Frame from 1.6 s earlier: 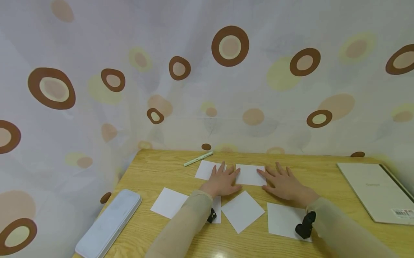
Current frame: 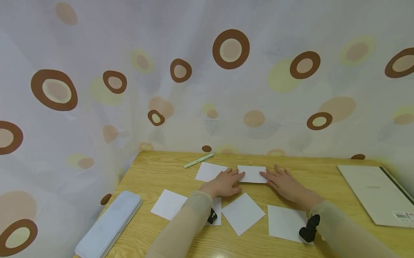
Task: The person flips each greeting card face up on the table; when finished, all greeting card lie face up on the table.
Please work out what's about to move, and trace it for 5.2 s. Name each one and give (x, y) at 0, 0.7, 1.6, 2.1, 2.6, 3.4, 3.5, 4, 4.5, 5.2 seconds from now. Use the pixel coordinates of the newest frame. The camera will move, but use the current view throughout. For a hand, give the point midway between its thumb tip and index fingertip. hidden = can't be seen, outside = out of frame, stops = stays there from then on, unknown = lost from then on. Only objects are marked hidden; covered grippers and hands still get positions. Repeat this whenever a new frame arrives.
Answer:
white greeting card with red calligraphy: (252, 174) (254, 171) (262, 169) (265, 168) (271, 166) (280, 162) (280, 163) (284, 165) stops
left hand: (247, 179) (250, 176) (254, 171) (257, 169) (261, 166) (266, 163) (267, 163) (270, 162) stops
right hand: (265, 176) (267, 170) (274, 167) (279, 165) (285, 164) (298, 165) (299, 166) (304, 168) stops

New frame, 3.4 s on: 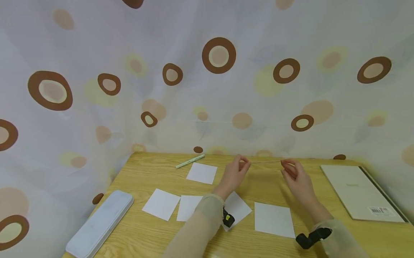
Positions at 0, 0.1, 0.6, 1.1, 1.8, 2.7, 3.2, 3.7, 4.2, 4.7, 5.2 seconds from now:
white greeting card with red calligraphy: (266, 161) (266, 162) (270, 163) (272, 163) (273, 164) (273, 166) (274, 167) (275, 170) stops
left hand: (253, 161) (254, 161) (257, 161) (258, 161) (260, 162) (261, 164) (261, 166) (263, 169) (266, 169) stops
right hand: (283, 164) (283, 164) (288, 166) (290, 167) (290, 167) (289, 171) (289, 172) stops

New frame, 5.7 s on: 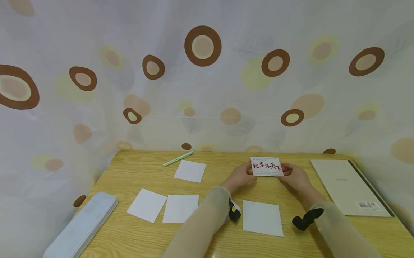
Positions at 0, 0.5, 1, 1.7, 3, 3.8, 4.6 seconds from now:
left hand: (257, 168) (260, 167) (258, 167) (248, 169) (252, 189) (253, 203) (254, 208)
right hand: (282, 170) (283, 169) (285, 169) (285, 172) (283, 191) (281, 203) (277, 215)

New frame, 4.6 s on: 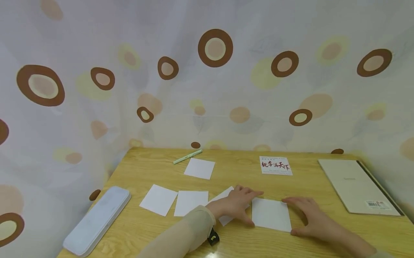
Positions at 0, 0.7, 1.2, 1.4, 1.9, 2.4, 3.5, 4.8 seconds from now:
white greeting card with red calligraphy: (271, 214) (271, 215) (271, 214) (271, 214) (271, 214) (272, 214) (274, 210) (277, 203)
right hand: (286, 212) (286, 214) (287, 213) (287, 214) (287, 215) (287, 215) (290, 209) (295, 201)

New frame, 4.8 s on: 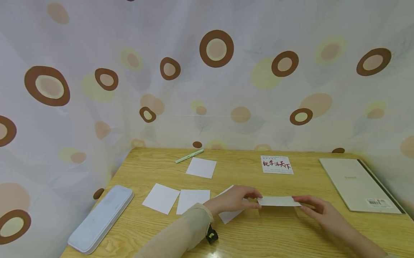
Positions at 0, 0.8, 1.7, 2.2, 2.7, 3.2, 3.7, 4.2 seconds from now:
white greeting card with red calligraphy: (278, 201) (280, 201) (277, 200) (274, 198) (272, 197) (271, 196) (272, 195) (275, 193)
left hand: (265, 199) (265, 197) (263, 191) (260, 188) (257, 186) (256, 185) (257, 185) (259, 184)

